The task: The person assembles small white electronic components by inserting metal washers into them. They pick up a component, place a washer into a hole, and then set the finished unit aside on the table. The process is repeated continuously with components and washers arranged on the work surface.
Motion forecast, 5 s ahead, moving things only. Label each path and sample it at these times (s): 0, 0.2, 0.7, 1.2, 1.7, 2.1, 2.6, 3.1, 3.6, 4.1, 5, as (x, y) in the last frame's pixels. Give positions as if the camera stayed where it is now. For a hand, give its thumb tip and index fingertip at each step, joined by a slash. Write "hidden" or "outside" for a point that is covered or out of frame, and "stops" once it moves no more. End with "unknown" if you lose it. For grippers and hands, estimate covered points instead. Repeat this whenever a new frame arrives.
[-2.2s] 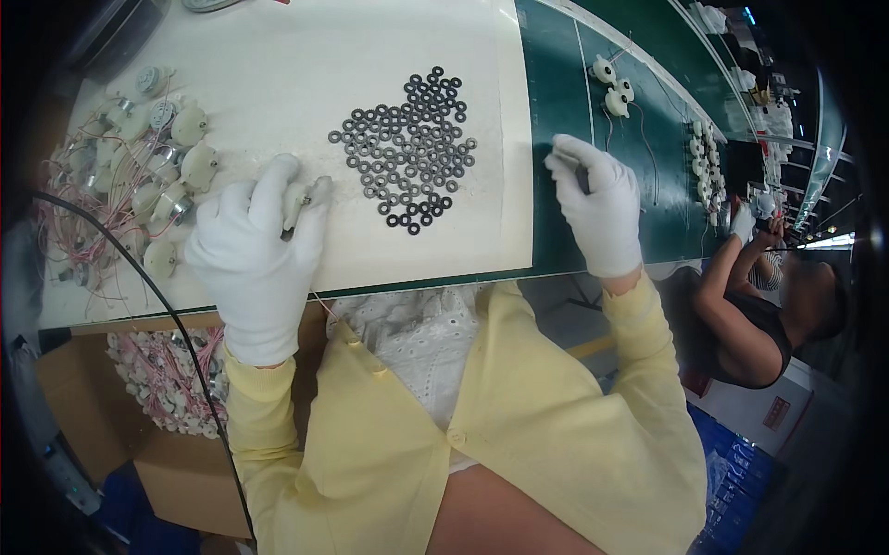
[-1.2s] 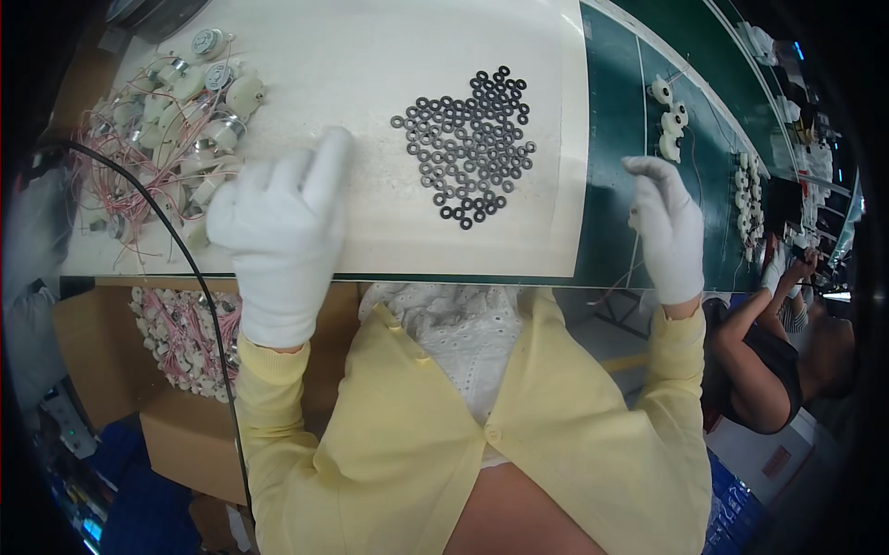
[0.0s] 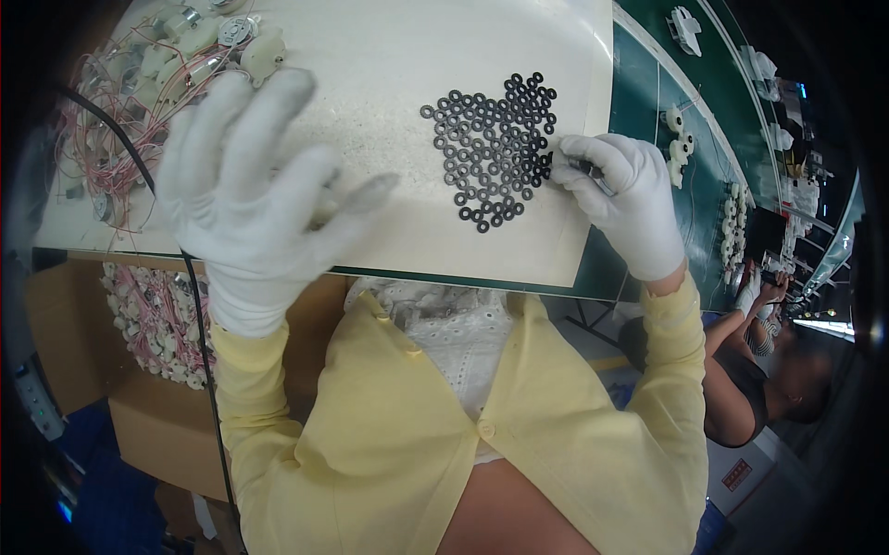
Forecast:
white motor component with wires: (569, 166) (579, 174) (574, 172) (608, 177) hidden hidden hidden hidden hidden hidden hidden
white motor component with wires: (320, 211) (380, 222) (370, 213) (357, 208) (473, 201) (578, 204) (685, 215) (626, 208) (609, 226) (603, 221) (654, 221)
white motor component with wires: hidden hidden hidden hidden hidden hidden outside outside outside outside (423, 13)
left hand: (362, 165)/(316, 164) (409, 196)/(364, 190) (397, 189)/(366, 186) (381, 190)/(363, 188) (666, 283)/(709, 203) (707, 348)/(741, 317) unknown
right hand: (559, 173)/(568, 150) (572, 190)/(580, 166) (579, 176)/(576, 149) (611, 173)/(619, 157) (539, 250)/(618, 179) (648, 291)/(639, 240) (698, 202)/(684, 176) (650, 192)/(646, 198) (642, 193)/(583, 177) (643, 187)/(565, 164) (677, 172)/(650, 175)

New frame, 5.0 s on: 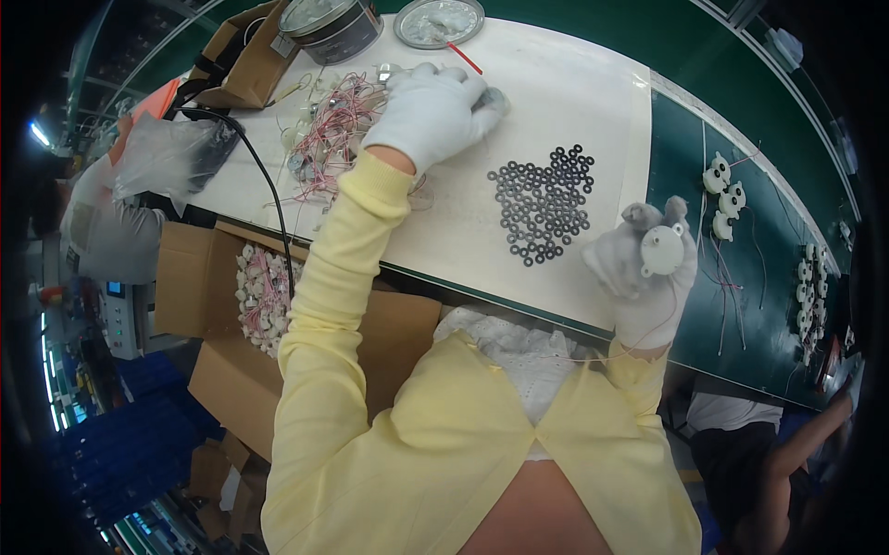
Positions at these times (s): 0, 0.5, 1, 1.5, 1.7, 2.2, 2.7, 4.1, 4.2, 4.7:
white motor component with wires: (661, 250) (659, 252) (679, 290) (647, 263) (640, 259) (628, 243) (612, 240) (622, 242) (633, 253) (653, 254)
white motor component with wires: (496, 105) (522, 152) (522, 152) (522, 152) (534, 143) (432, 249) (433, 252) (424, 249) stops
left hand: (492, 108)/(475, 85) (386, 207)/(370, 159) (366, 180)/(346, 114) (529, 160)/(545, 112) (527, 142)/(523, 127) (438, 248)/(437, 216) (433, 254)/(433, 221) (431, 250)/(431, 217) (429, 251)/(429, 218) (420, 247)/(425, 216)
right hand: (688, 207)/(636, 202) (698, 216)/(637, 202) (730, 279)/(675, 249) (637, 261)/(650, 240) (631, 261)/(643, 240) (633, 242)/(624, 221) (611, 244)/(612, 222) (605, 243)/(617, 240) (641, 224)/(647, 219) (659, 238)/(659, 230)

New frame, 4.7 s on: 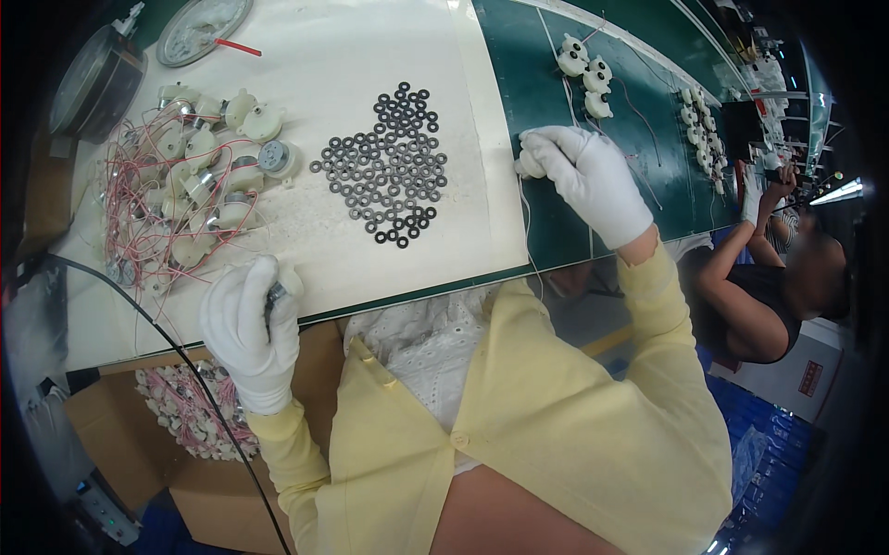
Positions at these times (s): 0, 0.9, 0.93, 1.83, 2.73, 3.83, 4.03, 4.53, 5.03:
white motor component with wires: (531, 162) hidden hidden (568, 75) stops
white motor component with wires: (282, 287) (285, 287) (285, 285) (306, 284) (527, 182) (479, 177) (460, 188) (466, 205) (508, 167)
white motor component with wires: (278, 158) (278, 158) (278, 158) (278, 158) hidden (362, 280) stops
left hand: (279, 292)/(264, 256) (279, 291)/(267, 257) (280, 291)/(268, 257) (318, 290)/(291, 241) (298, 188)/(296, 148) (360, 279)/(348, 238) stops
right hand: (533, 144)/(527, 135) (468, 154)/(500, 54) (466, 155)/(495, 57) (485, 211)/(479, 161) (528, 214)/(512, 149) (492, 171)/(479, 155) (474, 190)/(466, 165) (481, 204)/(479, 189) (517, 151)/(509, 136)

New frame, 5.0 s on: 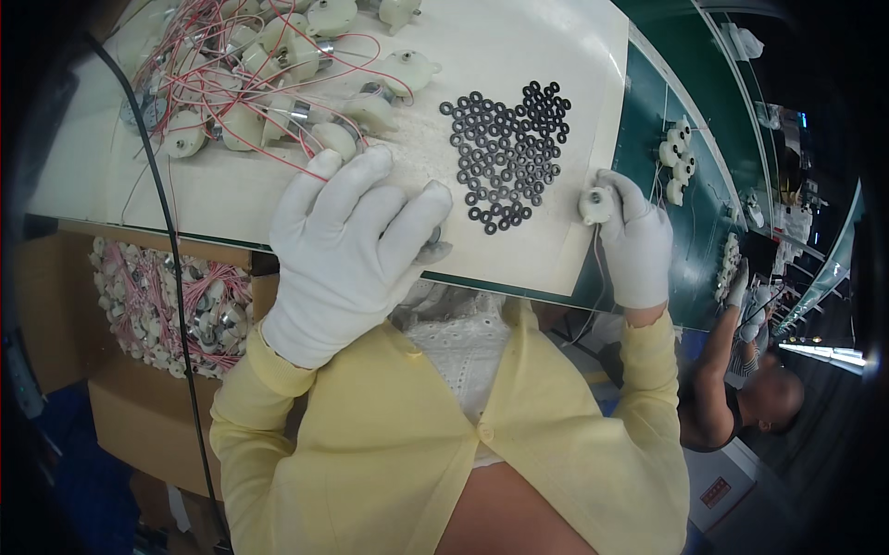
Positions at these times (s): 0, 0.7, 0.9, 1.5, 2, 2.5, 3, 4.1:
white motor component with wires: (596, 205) (664, 173) (667, 175) (665, 187) stops
white motor component with wires: (432, 246) (413, 241) (406, 235) (408, 236) (407, 237) (464, 328) (742, 345) (600, 179)
white motor component with wires: (407, 72) (407, 72) (407, 72) (407, 72) (407, 72) (407, 72) (407, 72) (435, 135)
left hand: (413, 241)/(439, 193) (393, 245)/(406, 209) (387, 248)/(400, 207) (386, 235)/(402, 200) (384, 236)/(393, 194) (452, 332)/(443, 234) (400, 207)/(425, 144) (430, 144)/(425, 101)
right hand: (599, 193)/(600, 177) (644, 184)/(648, 169) (662, 188)/(671, 170) (680, 123)/(674, 104) (683, 139)/(672, 123) (444, 324)/(456, 286) (717, 389)/(764, 322) (584, 182)/(597, 147)

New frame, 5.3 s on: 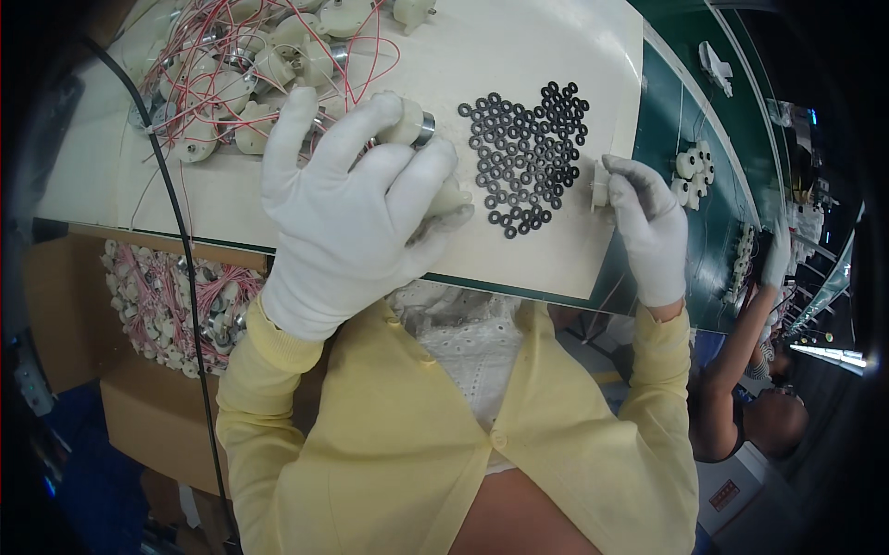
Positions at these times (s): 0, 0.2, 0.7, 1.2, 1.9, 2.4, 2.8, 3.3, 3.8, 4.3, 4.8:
white motor component with wires: (601, 186) (595, 183) (600, 196) (595, 194) (632, 204) (667, 168) (674, 169) stops
white motor component with wires: (447, 201) (448, 199) (445, 201) (443, 200) (433, 199) (415, 215) (569, 251) (714, 302) (660, 265) (613, 238) (769, 315)
white motor component with wires: (407, 123) (407, 123) (407, 123) (407, 123) (407, 123) (407, 123) (407, 123) (413, 88) (416, 89) stops
left hand: (441, 199)/(443, 150) (440, 198)/(442, 150) (441, 200)/(443, 149) (437, 195)/(442, 149) (417, 196)/(434, 154) (396, 218)/(389, 158) (563, 347)/(563, 256) (416, 104)/(424, 55) (429, 97)/(428, 76) (413, 89)/(422, 58) (428, 92)/(427, 48)
right hand: (608, 182)/(598, 161) (601, 180)/(595, 159) (600, 202)/(603, 180) (588, 198)/(605, 185) (631, 256)/(628, 233) (647, 186)/(655, 174) (524, 317)/(575, 279) (722, 274)/(655, 200) (596, 261)/(589, 246) (590, 233)/(606, 202) (773, 286)/(754, 247)

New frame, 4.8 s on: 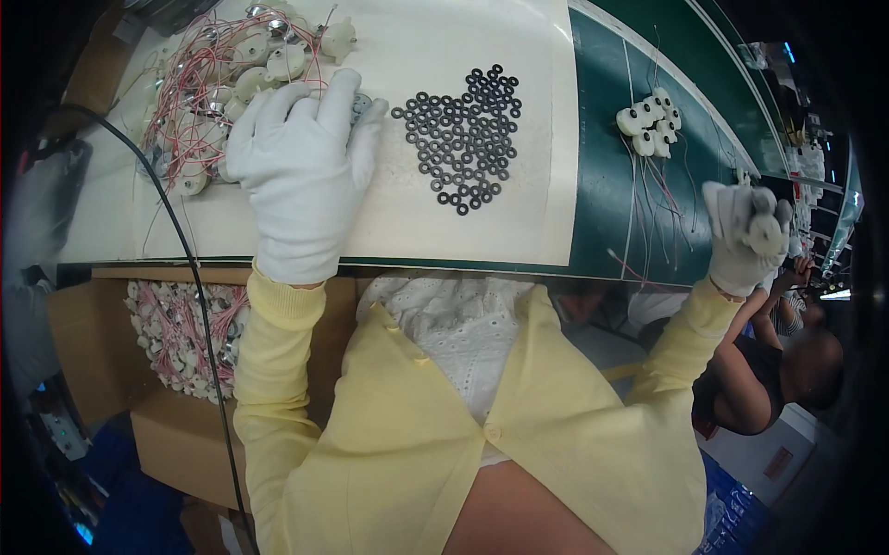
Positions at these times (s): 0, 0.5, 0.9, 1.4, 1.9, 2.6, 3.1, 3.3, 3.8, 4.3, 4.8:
white motor component with wires: (763, 233) (563, 175) (553, 161) (528, 161) (554, 196) (605, 181) (646, 140) stops
white motor component with wires: (360, 108) (365, 105) (370, 106) (371, 107) (371, 108) (363, 110) (373, 113) (428, 143) (584, 257) (620, 233) (566, 186)
white motor component with wires: hidden hidden hidden hidden hidden hidden hidden (299, 155) (299, 155) (326, 149) (350, 143)
left hand: (368, 108)/(354, 72) (370, 106)/(353, 77) (371, 105)/(358, 81) (373, 108)/(355, 85) (368, 110)/(356, 79) (368, 111)/(359, 78) (380, 128)/(368, 83) (477, 214)/(470, 178) (526, 350)/(558, 274) (325, 187)/(323, 130) (350, 161)/(344, 120)
right hand: (765, 207)/(732, 172) (563, 181)/(560, 155) (557, 167)/(550, 140) (529, 167)/(529, 142) (557, 201)/(562, 178) (598, 193)/(602, 182) (630, 192)/(644, 150) (504, 252)/(522, 167) (620, 311)/(543, 195) (645, 196)/(580, 155) (558, 207)/(562, 150)

